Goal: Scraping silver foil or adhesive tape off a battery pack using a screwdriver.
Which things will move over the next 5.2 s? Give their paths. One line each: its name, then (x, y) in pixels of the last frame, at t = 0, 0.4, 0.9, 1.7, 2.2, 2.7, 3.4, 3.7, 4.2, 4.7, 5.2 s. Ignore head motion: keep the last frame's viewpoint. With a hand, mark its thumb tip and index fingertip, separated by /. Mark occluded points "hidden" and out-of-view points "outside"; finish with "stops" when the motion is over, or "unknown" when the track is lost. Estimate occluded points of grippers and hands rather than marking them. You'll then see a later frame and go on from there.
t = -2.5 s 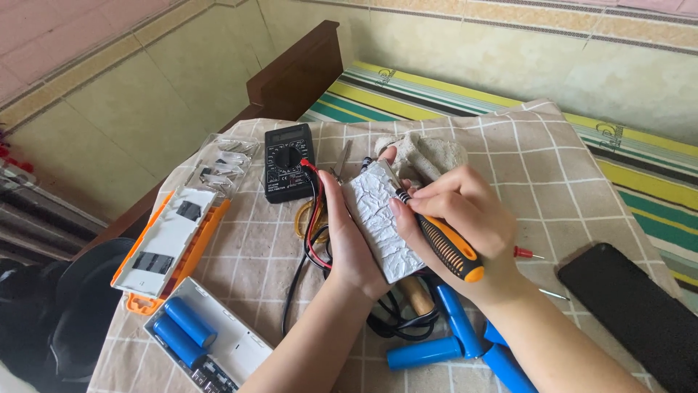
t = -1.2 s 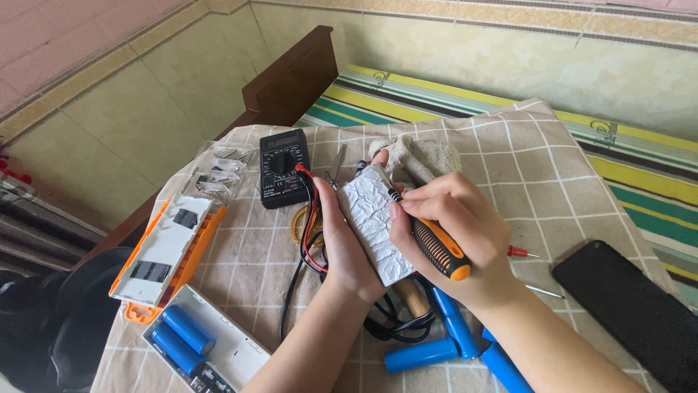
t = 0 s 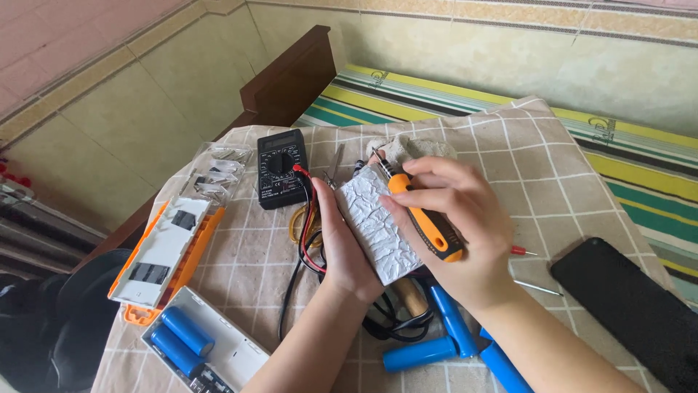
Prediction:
orange and black screwdriver: (420, 212) (419, 234) (416, 236) (411, 238) (408, 241) (408, 241) (411, 241) (411, 243) (411, 243) (413, 249) (408, 242)
right hand: (387, 208)/(403, 196) (385, 217)/(404, 218) (384, 220)/(398, 219) (380, 225)/(396, 228) (381, 223)/(397, 231) (382, 223)/(398, 231) (382, 223)/(399, 233) (384, 225)/(400, 233) (383, 225)/(401, 234) (386, 227)/(401, 236) (376, 226)/(387, 225)

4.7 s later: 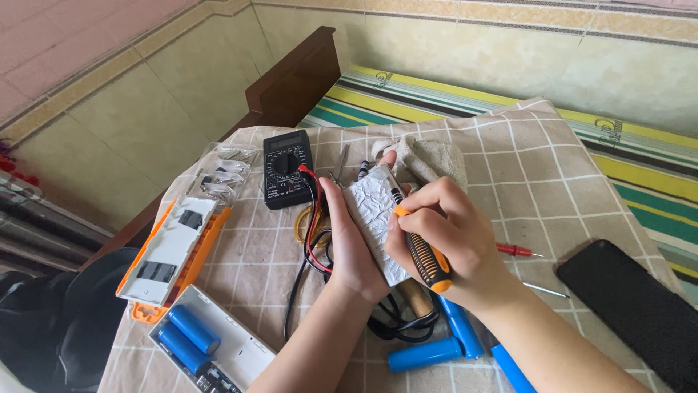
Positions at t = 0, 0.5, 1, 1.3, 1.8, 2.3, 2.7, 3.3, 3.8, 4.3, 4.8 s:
orange and black screwdriver: (418, 245) (412, 237) (417, 245) (414, 243) (418, 242) (411, 240) (413, 246) (411, 248) (403, 239) (410, 247) (405, 243)
right hand: (390, 222)/(406, 231) (381, 221)/(391, 221) (392, 222)/(397, 229) (386, 224)/(392, 223) (394, 218)/(398, 225) (386, 222)/(388, 225) (386, 227)/(394, 224) (385, 224)/(390, 228) (378, 222)/(381, 221) (386, 222)/(390, 229) (379, 221)/(386, 224)

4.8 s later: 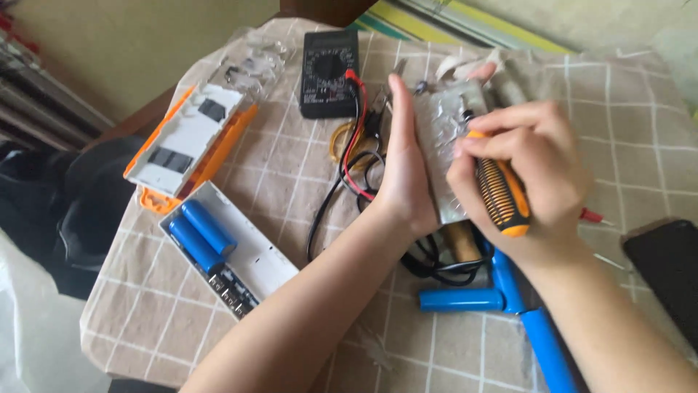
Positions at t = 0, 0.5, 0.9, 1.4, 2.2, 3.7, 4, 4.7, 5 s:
silver foil-covered battery pack: (446, 147) (447, 158) (449, 162) (449, 159) (442, 144) (463, 151) stops
orange and black screwdriver: (491, 175) (495, 178) (498, 181) (498, 177) (498, 160) (596, 108) (594, 108) (585, 115) (586, 118)
left hand: (392, 77)/(488, 71) (456, 91)/(496, 77) (460, 94)/(498, 82) (460, 90)/(501, 78) (386, 76)/(477, 62) (391, 77)/(489, 63) (398, 73)/(497, 61) stops
right hand: (462, 142)/(471, 147) (469, 140)/(481, 143) (471, 142)/(480, 145) (470, 142)/(480, 142) (456, 150)/(486, 136) (646, 50)/(582, 100) (588, 54)/(573, 112) (564, 64)/(579, 104) (576, 54)/(581, 100)

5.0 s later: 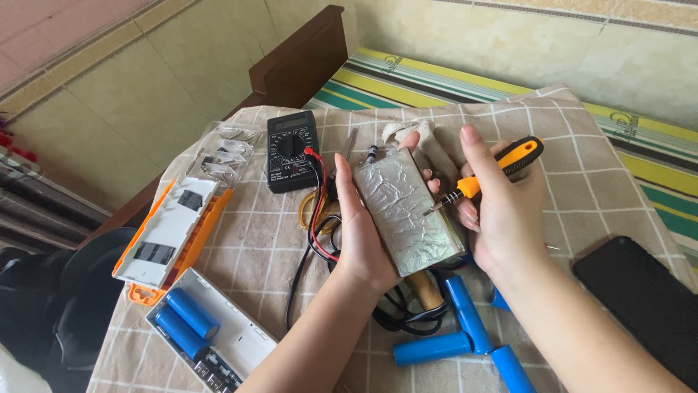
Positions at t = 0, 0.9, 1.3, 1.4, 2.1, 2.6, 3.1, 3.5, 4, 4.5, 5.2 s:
orange and black screwdriver: (490, 176) (500, 172) (497, 172) (496, 172) (512, 164) (496, 171) (499, 170) (507, 165) (505, 167) (506, 165) (501, 170)
right hand: (467, 130)/(485, 161) (466, 136)/(493, 160) (461, 138)/(481, 167) (461, 138)/(479, 169) (480, 127)/(496, 166) (466, 138)/(487, 164) (467, 134)/(479, 175) (480, 127)/(495, 166) stops

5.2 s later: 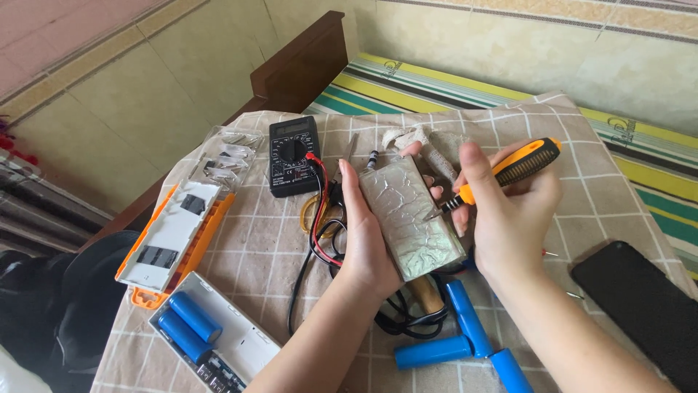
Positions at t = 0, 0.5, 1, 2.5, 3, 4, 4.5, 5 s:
right hand: (471, 146)/(489, 169) (457, 156)/(485, 167) (457, 156)/(473, 176) (474, 151)/(487, 173) (468, 147)/(485, 169) (463, 152)/(479, 173) (478, 147)/(492, 168) (455, 154)/(464, 184)

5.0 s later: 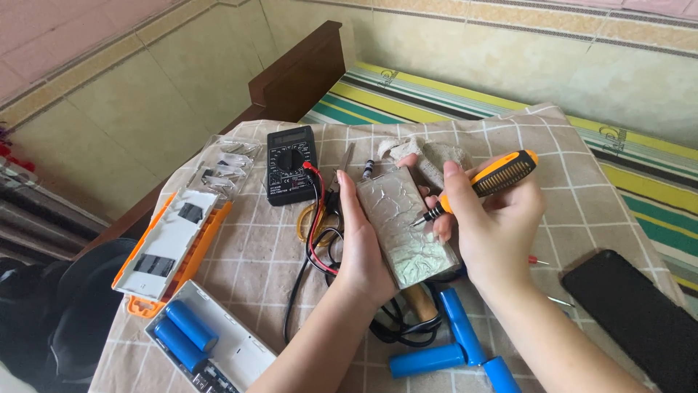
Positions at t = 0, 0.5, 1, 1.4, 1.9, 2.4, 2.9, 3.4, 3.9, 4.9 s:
orange and black screwdriver: (479, 187) (491, 181) (483, 183) (500, 175) (501, 177) (498, 176) (487, 177) (487, 180) (490, 176) (495, 176)
right hand: (448, 166)/(457, 194) (464, 159)/(473, 186) (452, 166)/(465, 187) (474, 157)/(485, 177) (476, 159)/(488, 176) (475, 148)/(486, 172) (462, 153)/(474, 177) (461, 165)/(478, 178) (464, 156)/(478, 172) (469, 151)/(475, 174)

